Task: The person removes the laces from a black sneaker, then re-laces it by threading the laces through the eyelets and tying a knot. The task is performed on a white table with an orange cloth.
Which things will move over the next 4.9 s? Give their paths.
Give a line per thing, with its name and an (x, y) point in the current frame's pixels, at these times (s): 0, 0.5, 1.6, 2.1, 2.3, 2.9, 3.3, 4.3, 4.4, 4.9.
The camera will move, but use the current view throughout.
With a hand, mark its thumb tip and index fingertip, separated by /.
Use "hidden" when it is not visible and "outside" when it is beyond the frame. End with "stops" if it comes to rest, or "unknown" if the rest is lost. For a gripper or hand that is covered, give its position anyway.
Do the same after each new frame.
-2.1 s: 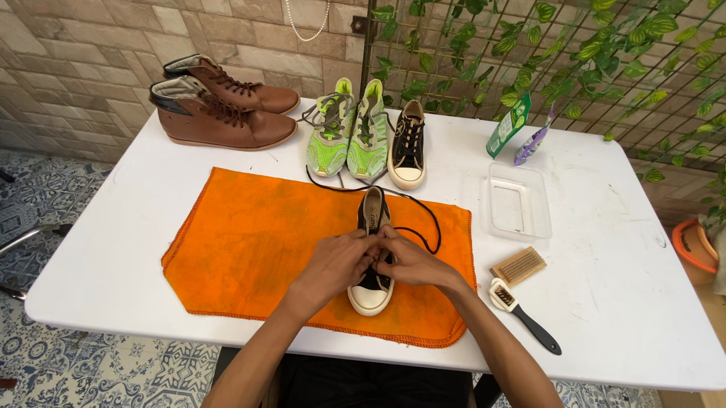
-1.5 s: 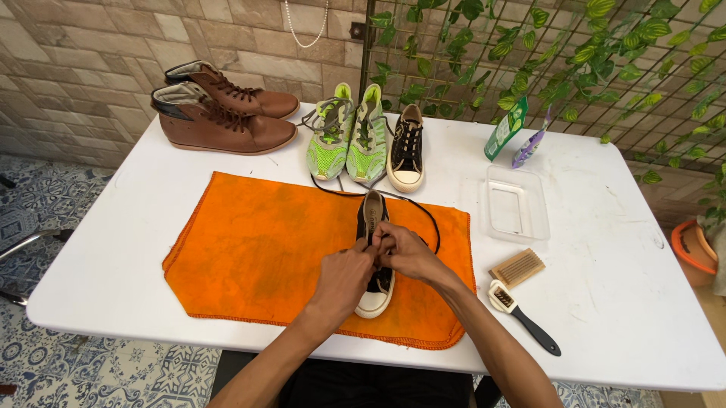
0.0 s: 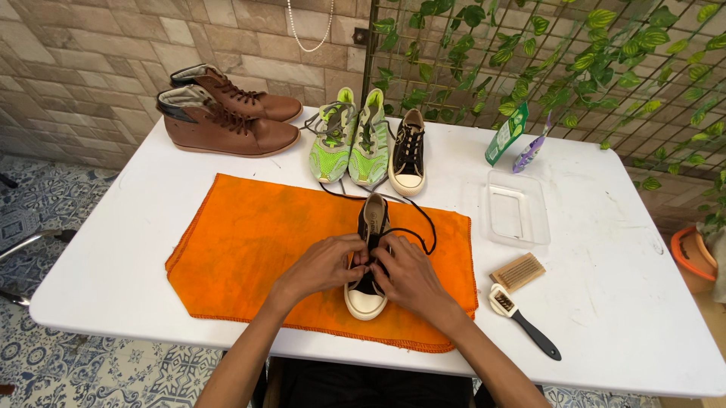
black shoelace: (377, 252) (381, 248) (380, 251) (377, 256) (374, 257) (381, 257) (383, 263) (369, 263) (369, 263) (376, 278)
left hand: (364, 271)/(362, 266) (362, 274)/(361, 269) (368, 263)/(363, 274) (372, 279)/(369, 278) (364, 254)/(366, 272) (383, 311)/(379, 312) (387, 231)/(385, 221) (292, 194)/(290, 194) (289, 202)/(272, 184) (379, 253)/(373, 253)
right hand: (374, 264)/(375, 258) (389, 239)/(392, 243) (371, 277)/(368, 284) (372, 257)/(375, 267) (373, 254)/(373, 258) (389, 223)/(382, 227) (409, 222)/(403, 221) (394, 231)/(392, 240) (396, 224)/(394, 234) (435, 211)/(428, 204)

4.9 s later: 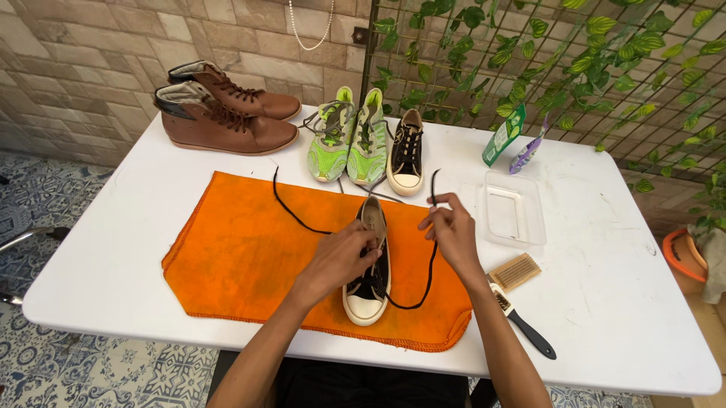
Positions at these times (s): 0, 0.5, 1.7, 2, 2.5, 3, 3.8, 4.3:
black shoelace: (374, 277) (373, 278) (372, 276) (374, 273) (371, 269) (359, 256) (367, 251) (364, 252)
left hand: (379, 251)/(372, 252) (373, 262)/(362, 266) (370, 257)/(368, 265) (372, 265)/(372, 264) (352, 254)/(359, 249) (276, 214)/(280, 191) (320, 197)/(318, 200) (363, 253)/(364, 258)
right hand: (434, 210)/(427, 203) (403, 219)/(406, 209) (393, 270)/(395, 272) (386, 266)/(385, 267) (392, 239)/(381, 241) (395, 237)/(388, 248) (399, 237)/(394, 246) (374, 272)/(376, 264)

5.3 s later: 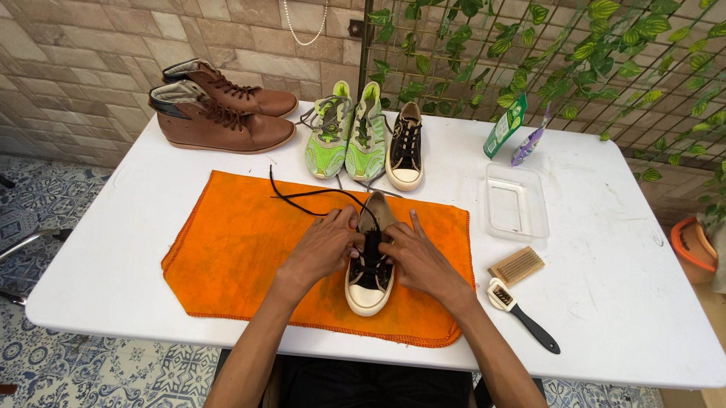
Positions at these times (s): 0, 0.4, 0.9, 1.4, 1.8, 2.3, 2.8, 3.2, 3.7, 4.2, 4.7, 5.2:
black shoelace: (368, 246) (364, 242) (366, 235) (370, 234) (370, 235) (371, 236) (372, 238) (372, 237) (372, 240) (371, 243) (383, 249) (379, 258)
left hand: (352, 252)/(344, 258) (349, 234)/(349, 236) (364, 212)/(364, 211) (377, 213)/(372, 205) (372, 210)/(368, 206) (379, 215)/(377, 206) (387, 219)/(386, 210) (382, 213)/(371, 199) (294, 170)/(300, 163) (261, 188)/(264, 185) (380, 234)/(377, 239) (376, 250)/(376, 255)
right hand: (394, 262)/(383, 257) (384, 237)/(371, 223) (385, 213)/(391, 189) (386, 202)/(393, 190) (394, 198)/(399, 192) (392, 199)/(394, 195) (390, 199)/(391, 203) (385, 202)/(389, 203) (434, 183)/(444, 169) (489, 167)/(496, 153) (457, 187)/(444, 175) (410, 235)/(398, 231)

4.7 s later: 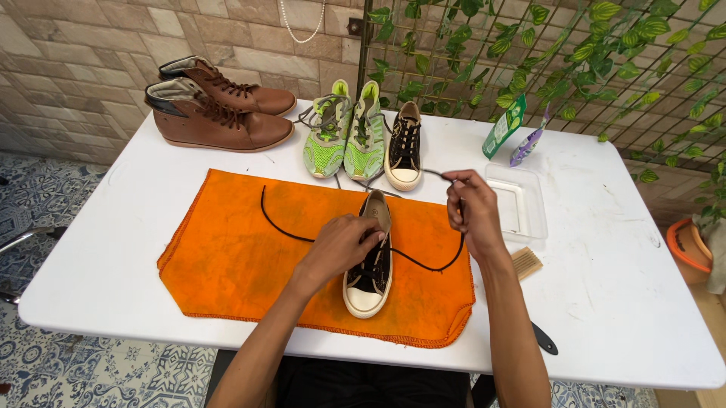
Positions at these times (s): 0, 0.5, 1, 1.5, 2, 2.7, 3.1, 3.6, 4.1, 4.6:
black shoelace: (382, 249) (378, 259) (376, 258) (376, 258) (375, 258) (362, 243) (365, 253) (362, 248) (365, 254) (361, 245)
left hand: (380, 234)/(376, 239) (375, 250)/(376, 256) (373, 253)/(375, 255) (374, 251)/(376, 254) (373, 247)/(374, 251) (266, 188)/(262, 175) (373, 248)/(375, 248) (346, 225)/(358, 217) (366, 247)/(372, 244) (316, 208)/(313, 210)
right hand: (457, 187)/(444, 175) (409, 236)/(398, 231) (399, 248)/(401, 252) (399, 249)/(401, 253) (391, 243)/(389, 245) (386, 239)/(383, 243) (385, 244)/(380, 244) (383, 262)/(379, 250) (383, 252)/(378, 251) (388, 249)/(382, 249)

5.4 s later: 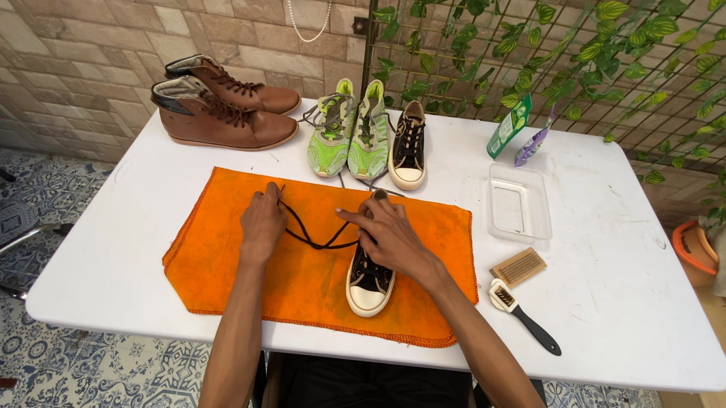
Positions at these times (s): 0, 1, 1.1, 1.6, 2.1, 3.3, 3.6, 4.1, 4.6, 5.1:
black shoelace: (357, 244) (370, 245) (370, 248) (371, 249) (371, 248) (370, 250) (370, 251) (371, 250) (370, 250) (379, 235)
left hand: (278, 208)/(277, 199) (318, 199)/(322, 197) (333, 204)/(337, 198) (356, 234)/(365, 228) (361, 226)/(364, 221) (358, 249)/(358, 248) (361, 245)/(363, 247) stops
right hand: (360, 233)/(344, 222) (433, 200)/(438, 182) (393, 211)/(389, 209) (369, 220)/(370, 229) (374, 222)/(376, 226) (373, 232)/(373, 242) (377, 246)/(376, 245) (386, 239)/(389, 238) (372, 242)/(373, 240) (425, 193)/(423, 194)

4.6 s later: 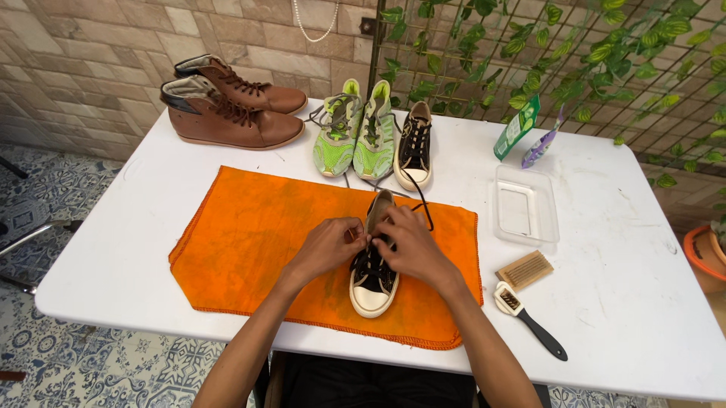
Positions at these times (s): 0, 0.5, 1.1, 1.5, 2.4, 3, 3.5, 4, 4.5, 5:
black shoelace: (373, 252) (383, 237) (378, 243) (381, 242) (384, 237) (385, 237) (386, 238) (387, 237) (382, 241) (382, 242)
left hand: (364, 242)/(360, 244) (366, 243)/(360, 247) (368, 251)/(373, 250) (363, 246)/(364, 253) (375, 241)/(370, 243) (386, 223)/(384, 227) (393, 234)/(399, 231) (372, 201)/(377, 198) (284, 169)/(301, 177) (281, 192)/(293, 193)
right hand: (375, 244)/(377, 241) (429, 196)/(428, 196) (388, 247)/(388, 247) (396, 254)/(395, 262) (388, 240)/(392, 240) (393, 222)/(389, 235) (401, 216)/(392, 223) (437, 203)/(427, 211) (502, 181)/(486, 200) (493, 177)/(479, 180)

